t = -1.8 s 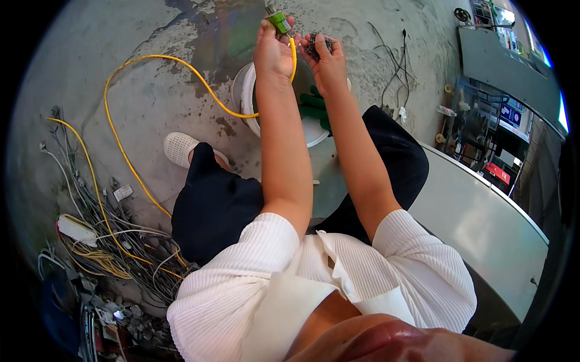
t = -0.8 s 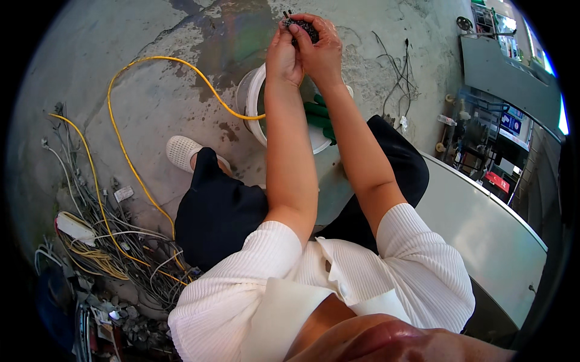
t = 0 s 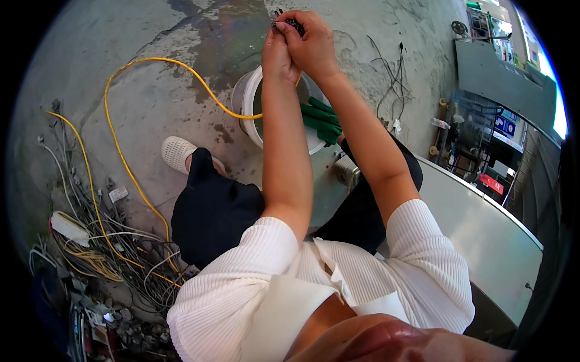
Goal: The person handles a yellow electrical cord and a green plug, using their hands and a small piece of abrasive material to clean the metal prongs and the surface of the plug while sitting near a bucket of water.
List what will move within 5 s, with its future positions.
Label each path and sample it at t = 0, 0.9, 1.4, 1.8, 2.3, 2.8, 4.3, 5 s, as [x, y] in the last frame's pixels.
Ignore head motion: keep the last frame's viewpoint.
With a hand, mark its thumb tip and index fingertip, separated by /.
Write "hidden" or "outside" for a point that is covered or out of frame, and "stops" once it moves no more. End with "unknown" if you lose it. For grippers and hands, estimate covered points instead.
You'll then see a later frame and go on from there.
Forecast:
green plug with yellow cord: [279, 19] [292, 22] [294, 22] [306, 23] [296, 24] [293, 24] [279, 34] [297, 21]
steel wool scrubber: [294, 26] [315, 24] [310, 37] [328, 24] [312, 38] [308, 40] hidden [306, 32]
left hand: [278, 23]/[289, 15] [275, 21]/[285, 12] [279, 19]/[290, 13] [289, 17]/[301, 13] [284, 20]/[296, 19] [279, 20]/[293, 17] [257, 32]/[277, 24] [292, 27]/[303, 18]
right hand: [287, 22]/[288, 17] [303, 20]/[305, 15] [304, 34]/[305, 28] [317, 19]/[319, 15] [306, 34]/[306, 30] [304, 35]/[304, 30] [273, 103]/[275, 97] [303, 32]/[304, 21]

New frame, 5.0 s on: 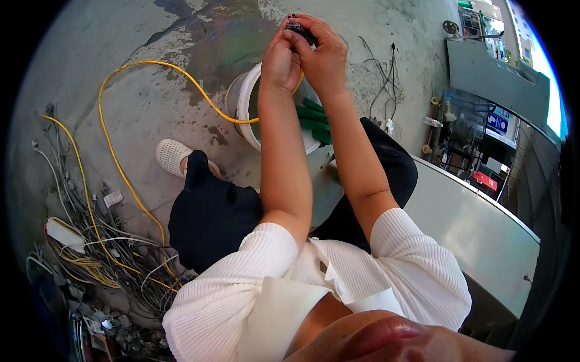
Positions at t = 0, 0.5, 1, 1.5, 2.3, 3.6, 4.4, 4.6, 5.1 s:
green plug with yellow cord: [292, 23] [304, 32] [292, 25] [305, 30] [300, 31] [285, 31] [303, 32] [297, 25] [295, 27]
steel wool scrubber: [302, 33] [315, 18] [298, 46] [317, 22] [310, 24] hidden [324, 24] [318, 23] [310, 39]
left hand: [287, 28]/[298, 19] [284, 25]/[298, 16] [279, 24]/[292, 18] [288, 22]/[300, 14] [283, 23]/[297, 17] [269, 28]/[286, 25] [292, 22]/[299, 17] [282, 20]/[293, 14] [277, 23]/[288, 18]
right hand: [299, 33]/[299, 23] [305, 25]/[304, 17] [303, 39]/[300, 31] [315, 25]/[314, 18] [307, 30]/[305, 20] [260, 104]/[264, 98] [312, 21]/[320, 18] [312, 21]/[318, 18] [299, 39]/[307, 28]

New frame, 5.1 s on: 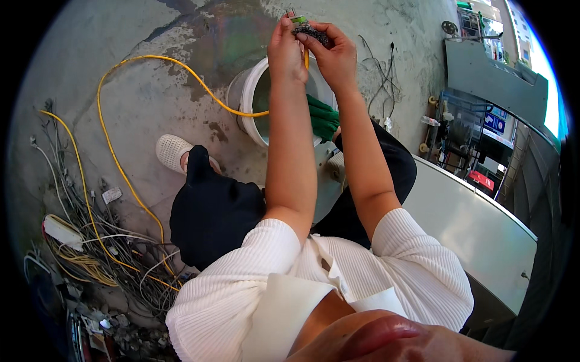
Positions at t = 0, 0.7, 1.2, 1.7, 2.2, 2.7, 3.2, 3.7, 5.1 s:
green plug with yellow cord: [298, 24] [306, 24] [310, 28] [305, 30] [297, 28] [303, 29] [300, 26] [297, 29] [293, 26]
steel wool scrubber: [313, 35] [327, 30] [328, 39] [325, 36] [312, 42] [324, 34] [321, 35] [314, 42] [309, 44]
left hand: [281, 19]/[291, 15] [291, 14]/[304, 10] [296, 19]/[308, 16] [291, 24]/[302, 19] [284, 23]/[293, 19] [288, 20]/[301, 15] [284, 21]/[299, 16] [279, 23]/[294, 19] [281, 24]/[296, 20]
right hand: [303, 35]/[310, 25] [322, 28]/[326, 25] [321, 37]/[325, 33] [326, 31]/[325, 31] [307, 38]/[313, 31] [315, 33]/[318, 28] [313, 34]/[318, 28] [309, 39]/[314, 32] [308, 45]/[309, 36]

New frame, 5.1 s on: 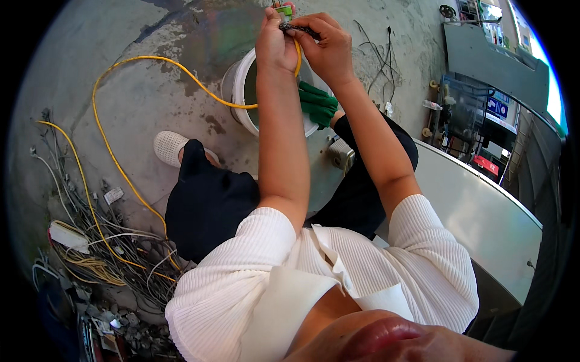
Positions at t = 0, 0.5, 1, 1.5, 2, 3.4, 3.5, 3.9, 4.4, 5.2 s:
green plug with yellow cord: [284, 14] [294, 13] [270, 26] [279, 31] [304, 45] [310, 45] [302, 47] [282, 39] [286, 41] [293, 37]
steel wool scrubber: [301, 31] [318, 26] [310, 51] [303, 72] [323, 55] [322, 59] [322, 61] [318, 61] [313, 60] [300, 54]
left hand: [272, 12]/[287, 8] [264, 10]/[281, 3] [249, 18]/[268, 17] [260, 21]/[277, 21] [289, 29]/[305, 32] [297, 30]/[312, 36] [289, 29]/[304, 33] [262, 26]/[288, 26] [276, 32]/[295, 30] [282, 29]/[298, 24]
right hand: [299, 31]/[300, 22] [310, 26]/[314, 20] [265, 85]/[269, 79] [290, 75]/[299, 65] [313, 49]/[314, 47] [310, 58]/[312, 55] [314, 54]/[314, 52] [265, 76]/[271, 72] [301, 62]/[308, 56] [298, 46]/[300, 40]

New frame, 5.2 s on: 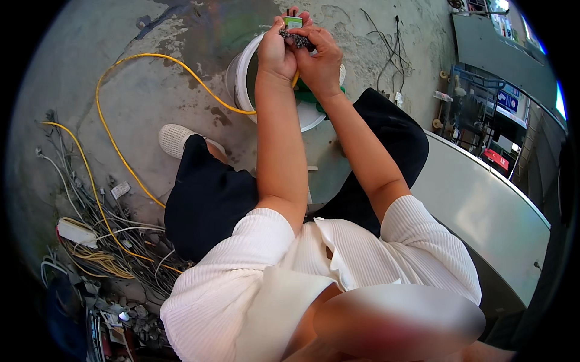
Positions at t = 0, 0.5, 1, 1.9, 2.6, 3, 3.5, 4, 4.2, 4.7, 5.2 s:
green plug with yellow cord: [293, 24] [309, 31] [292, 27] [301, 27] [306, 26] [303, 30] [308, 30] [303, 33] [305, 30] [282, 30] [277, 31]
steel wool scrubber: [300, 41] [325, 18] [322, 25] [316, 39] [323, 37] [320, 38] [325, 42] [328, 42] [325, 43] [307, 58] [294, 70]
left hand: [280, 16]/[297, 10] [290, 17]/[303, 12] [277, 18]/[285, 19] [286, 17]/[306, 19] [292, 14]/[311, 19] [290, 16]/[309, 19] [293, 16]/[313, 18] [289, 19]/[312, 18] [292, 17]/[308, 19] [260, 14]/[284, 19] [260, 20]/[285, 18]
right hand: [298, 33]/[299, 26] [318, 18]/[323, 12] [262, 74]/[263, 68] [302, 38]/[308, 26] [310, 35]/[315, 31] [312, 39]/[315, 34] [312, 42]/[314, 37] [313, 41]/[317, 37] [307, 41]/[313, 38] [274, 64]/[279, 64] [284, 72]/[297, 59]

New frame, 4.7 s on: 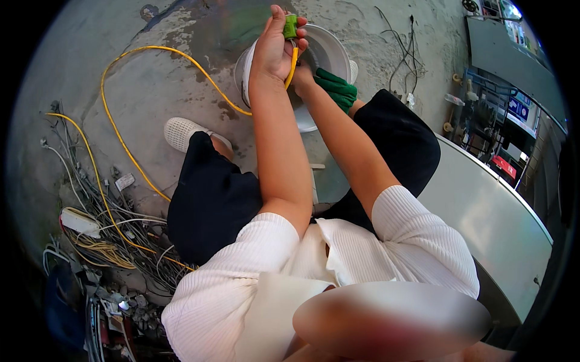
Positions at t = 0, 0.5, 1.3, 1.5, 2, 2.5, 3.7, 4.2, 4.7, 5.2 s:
green plug with yellow cord: [290, 26] [285, 26] [320, 22] [316, 26] [312, 27] [305, 25] [306, 27] [323, 27] [318, 29] [316, 24]
steel wool scrubber: [315, 56] [303, 67] [328, 36] [335, 23] [331, 25] [324, 47] [324, 31] [334, 41] [337, 38] [327, 44]
left hand: [267, 9]/[292, 15] [267, 15]/[293, 14] [298, 14]/[318, 8] [302, 14]/[320, 8] [294, 14]/[315, 10] [300, 13]/[299, 10] [292, 16]/[314, 16] [304, 15]/[329, 17] [301, 16]/[324, 13] [299, 13]/[323, 15]
right hand: [282, 61]/[288, 60] [292, 69]/[306, 56] [315, 35]/[321, 27] [331, 17]/[328, 14] [322, 24]/[326, 18] [328, 38]/[328, 34] [314, 25]/[315, 22] [325, 36]/[327, 32] [333, 34]/[334, 30] [322, 41]/[323, 37]

